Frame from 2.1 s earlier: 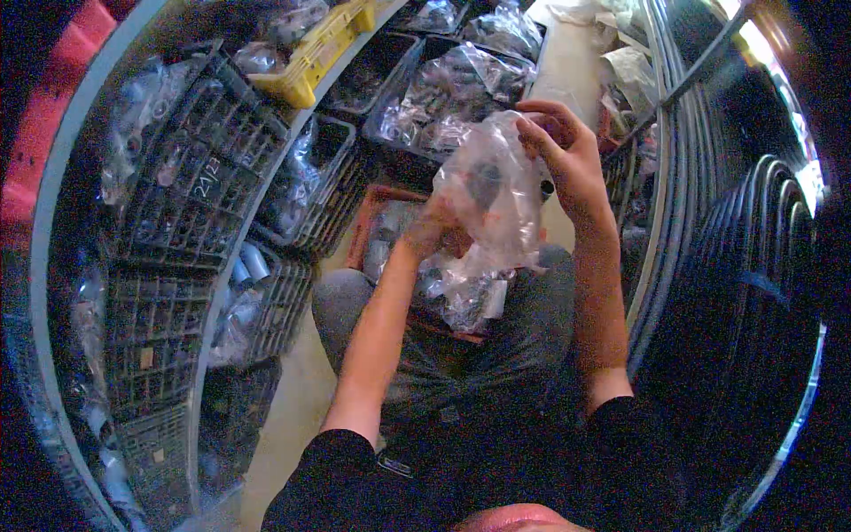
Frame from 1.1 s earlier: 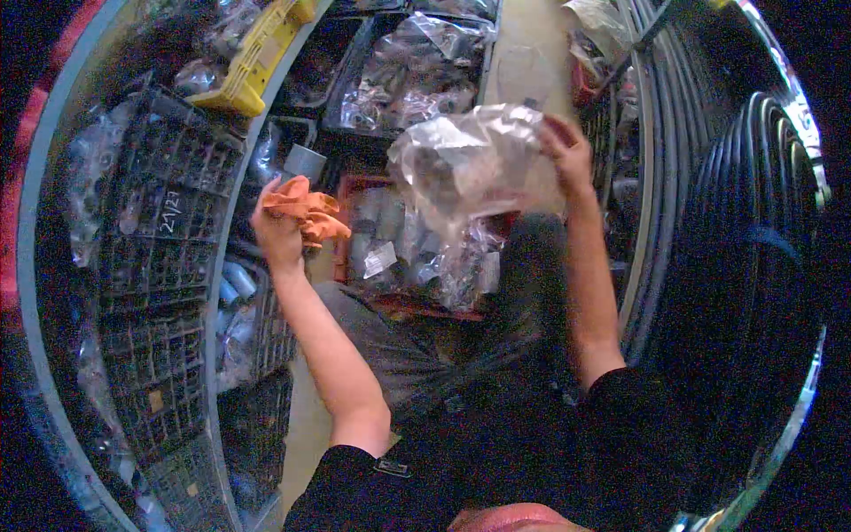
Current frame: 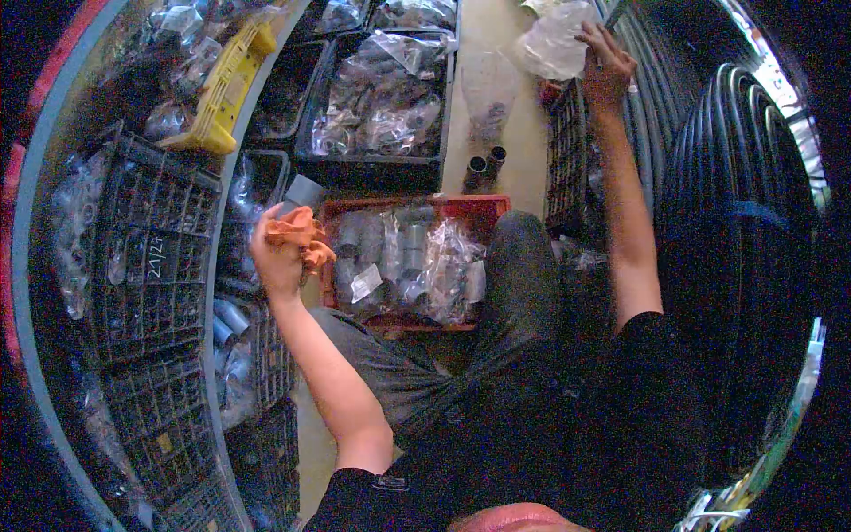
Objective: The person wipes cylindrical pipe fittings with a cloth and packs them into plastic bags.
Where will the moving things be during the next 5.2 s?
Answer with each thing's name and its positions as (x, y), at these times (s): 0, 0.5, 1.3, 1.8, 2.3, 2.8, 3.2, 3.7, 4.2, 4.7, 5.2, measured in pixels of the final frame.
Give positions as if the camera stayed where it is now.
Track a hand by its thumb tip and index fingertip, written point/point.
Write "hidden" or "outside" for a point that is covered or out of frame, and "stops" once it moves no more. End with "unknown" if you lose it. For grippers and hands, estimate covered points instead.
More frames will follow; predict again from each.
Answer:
clear plastic bag: (556, 43) (536, 106) (520, 143) stops
orange cloth: (300, 235) (306, 234) (320, 233) (380, 236) (374, 205) (384, 207) (393, 195) (386, 203) (349, 195) (389, 205) (317, 209)
short gray pipe fitting: (303, 194) (309, 194) (330, 197) (407, 203) (399, 210) (417, 180) (401, 188) (404, 209) (380, 198) (417, 190) (469, 146)
left hand: (299, 221)/(287, 206) (305, 222)/(293, 205) (326, 224)/(314, 202) (394, 239)/(379, 199) (375, 200)/(363, 182) (392, 228)/(377, 197) (408, 205)/(369, 175) (411, 206)/(370, 182) (356, 188)/(360, 178) (409, 204)/(389, 171) (328, 193)/(322, 182)
right hand: (592, 45)/(581, 36) (595, 151)/(601, 145) (560, 168)/(559, 165) (412, 211)/(417, 175) (401, 215)/(410, 192) (432, 144)/(408, 159) (400, 158)/(396, 157) (402, 176)/(392, 194) (396, 216)/(393, 192) (425, 172)/(417, 194) (472, 161)/(478, 134)

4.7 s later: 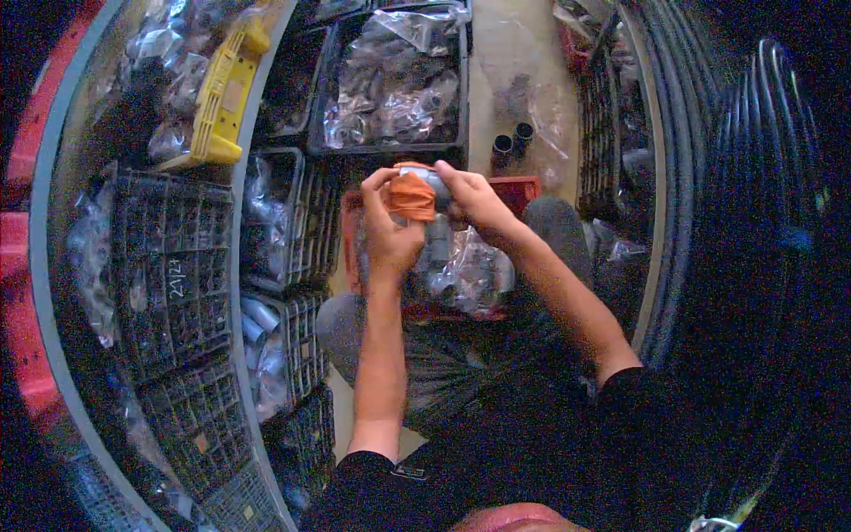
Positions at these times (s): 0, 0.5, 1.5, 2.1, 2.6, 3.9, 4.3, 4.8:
clear plastic bag: (549, 120) (549, 120) (570, 101) (471, 120) (571, 120) (569, 136) (584, 151) (580, 157)
orange cloth: (411, 194) (337, 201) (382, 120) stops
short gray pipe fitting: (431, 188) (488, 131) (504, 139) hidden hidden (502, 144) (520, 141) (517, 154)
stack of gray pipe fittings: (501, 149) (501, 149) (501, 149) hidden hidden (499, 151) (517, 149) (514, 163)
left hand: (423, 204)/(398, 171) (339, 195)/(331, 184) (416, 138)/(402, 120) (443, 155)/(432, 110) (515, 134)/(529, 114) (508, 158)/(497, 131) (521, 155)/(510, 128) (527, 170)/(508, 143)
right hand: (438, 169)/(432, 191) (492, 147)/(497, 118) (555, 138)/(561, 130) (534, 106)/(527, 88) (623, 123)/(633, 122) (597, 132)/(606, 119) (611, 149)/(616, 140) (609, 154)/(615, 143)

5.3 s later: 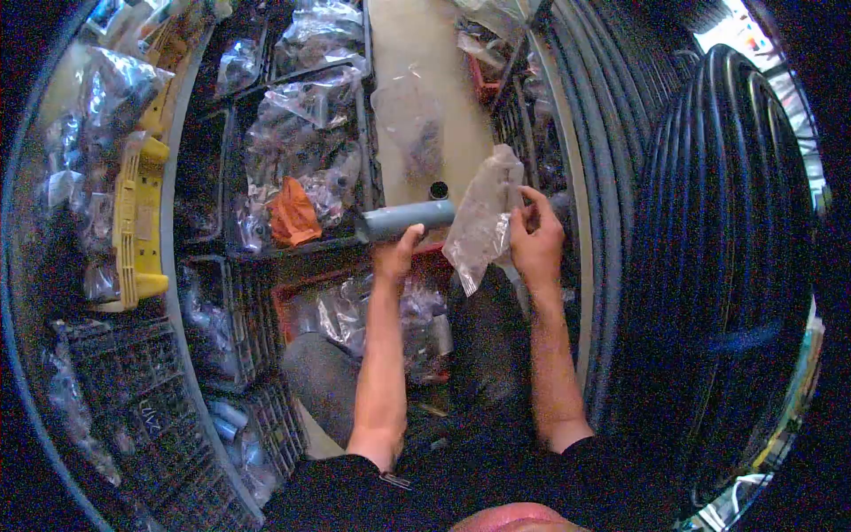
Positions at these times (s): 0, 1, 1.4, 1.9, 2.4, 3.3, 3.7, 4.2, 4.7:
clear plastic bag: (484, 217) (479, 229) (478, 242) (489, 238) (388, 250) (458, 200) (504, 214) (500, 204) (468, 197)
short gray pipe fitting: (375, 226) (367, 287) (372, 298) hidden hidden (481, 228) (486, 228) (492, 228) hidden
stack of gray pipe fittings: (422, 215) (418, 270) (417, 280) (464, 270) (482, 241) (506, 199) (508, 216) (500, 204) hidden
stack of gray pipe fittings: (439, 192) hidden hidden hidden hidden hidden (439, 195) (415, 205) (432, 270)
left hand: (425, 231)/(396, 209) (428, 285)/(392, 260) (408, 292)/(373, 274) (432, 291)/(420, 264) (429, 278)/(409, 237) (384, 184)/(389, 187) (454, 209)/(429, 179) (435, 205)/(416, 189) (460, 265)/(436, 216)
right hand: (517, 213)/(525, 192) (468, 238)/(458, 209) (454, 253)/(441, 229) (393, 310)/(375, 299) (400, 342)/(372, 338) (520, 199)/(502, 185) (519, 212)/(503, 201) (515, 211)/(500, 201) (500, 204)/(481, 190)

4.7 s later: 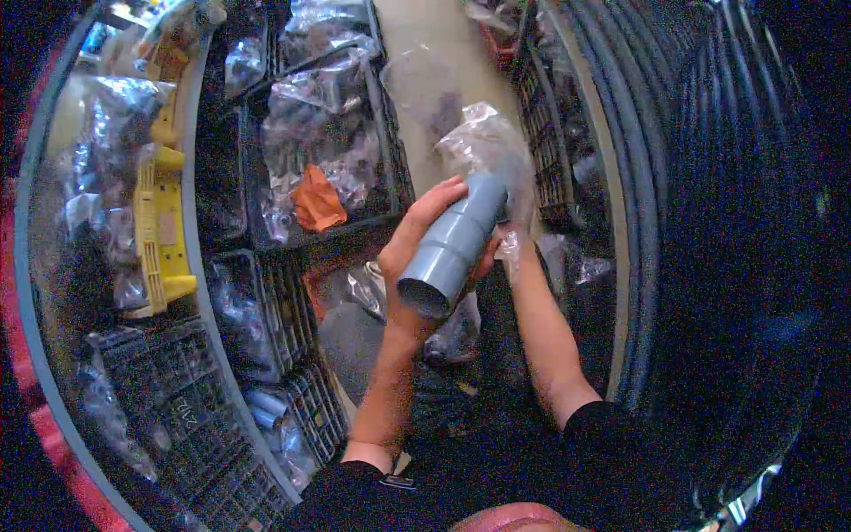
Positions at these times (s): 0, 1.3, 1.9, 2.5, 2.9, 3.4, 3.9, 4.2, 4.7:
clear plastic bag: (492, 166) (458, 161) (443, 165) (425, 181) (427, 187) (435, 187) (417, 194) (427, 193) (453, 196)
stack of gray pipe fittings: hidden (493, 164) (476, 170) (468, 165) (470, 166) (476, 165) (457, 166) (469, 165) (489, 191)
stack of gray pipe fittings: (452, 246) (449, 183) (453, 162) (444, 155) (450, 158) (456, 159) (438, 161) (444, 158) (470, 174)
left hand: (482, 239)/(450, 188) (495, 205)/(468, 166) (485, 197)/(470, 156) (464, 172)/(423, 146) (468, 193)/(455, 149) (458, 187)/(422, 147) (455, 172)/(414, 137) (475, 190)/(451, 141) (436, 322)/(375, 283)
right hand: (526, 172)/(505, 158) (522, 162)/(494, 146) (513, 164)/(479, 155) (487, 169)/(461, 165) (489, 166)/(465, 156) (491, 168)/(464, 164) (480, 175)/(453, 174) (493, 167)/(463, 161) (511, 176)/(475, 159)

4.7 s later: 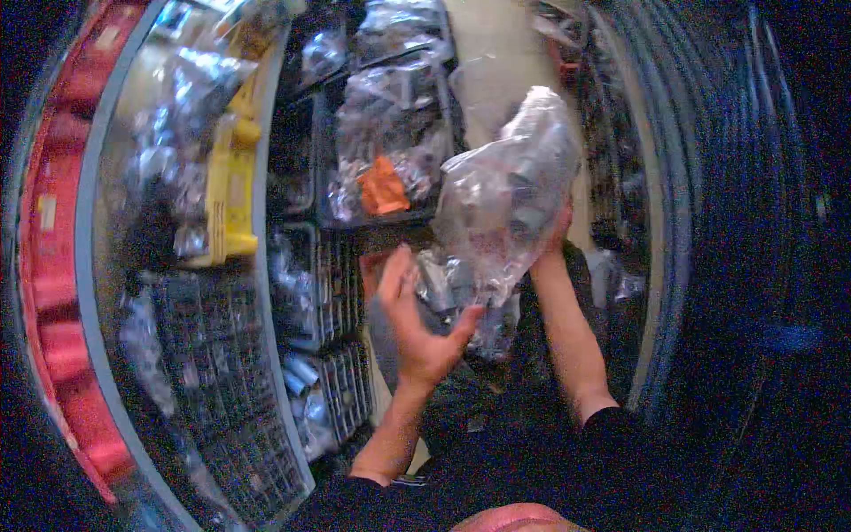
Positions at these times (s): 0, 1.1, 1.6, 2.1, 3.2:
clear plastic bag: (508, 197) (526, 138) stops
orange cloth: (382, 188) (382, 188) (376, 182) (407, 221) (399, 303)
stack of gray pipe fittings: (543, 197) (547, 137) stops
stack of gray pipe fittings: (527, 180) (539, 148) stops
plastic bag full of gray fittings: (476, 309) (476, 309) (476, 309) (476, 309) (447, 303)
left hand: (473, 298)/(424, 253) (472, 109)/(471, 95) (402, 205)/(391, 199) (384, 244)/(387, 234) (405, 296)/(398, 296)
right hand: (561, 181)/(529, 162) (556, 183)/(556, 175) (536, 191)/(534, 178) (475, 237)/(466, 226) (455, 278)/(467, 263)

